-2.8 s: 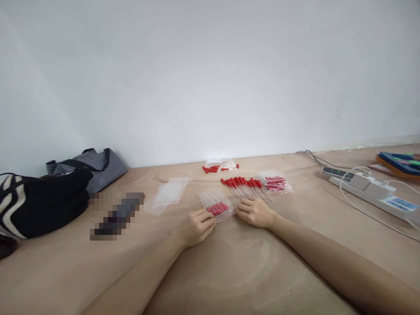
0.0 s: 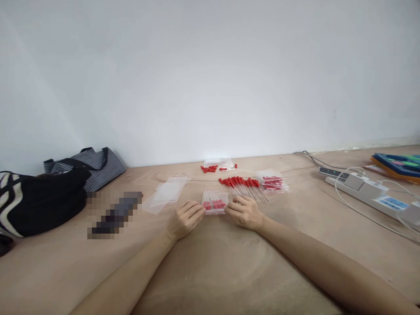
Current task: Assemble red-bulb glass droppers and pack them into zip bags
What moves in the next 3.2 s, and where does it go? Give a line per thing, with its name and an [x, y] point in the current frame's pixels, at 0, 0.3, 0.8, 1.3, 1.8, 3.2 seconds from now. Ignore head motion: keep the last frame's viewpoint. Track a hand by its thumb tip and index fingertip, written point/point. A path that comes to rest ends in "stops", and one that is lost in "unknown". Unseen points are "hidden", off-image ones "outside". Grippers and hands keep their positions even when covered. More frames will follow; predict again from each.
clear zip bag of red-bulb droppers: [215, 203] [214, 204] [213, 204] [214, 204] [216, 204] [276, 190]
right hand: [227, 211]/[225, 211] [224, 211]/[222, 213] [216, 212]/[215, 215] [220, 213]/[219, 216] [229, 208]/[235, 213] [298, 202]/[280, 192]

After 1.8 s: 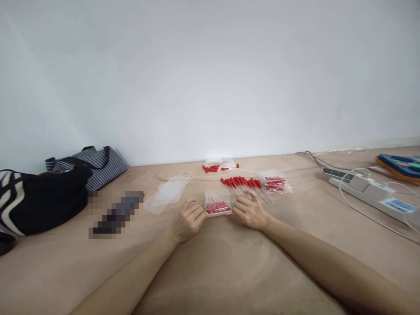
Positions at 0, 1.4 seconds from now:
clear zip bag of red-bulb droppers: [218, 204] [278, 190]
left hand: [207, 213]/[205, 219] [203, 211]/[204, 208]
right hand: [232, 208]/[238, 213] [301, 203]/[283, 193]

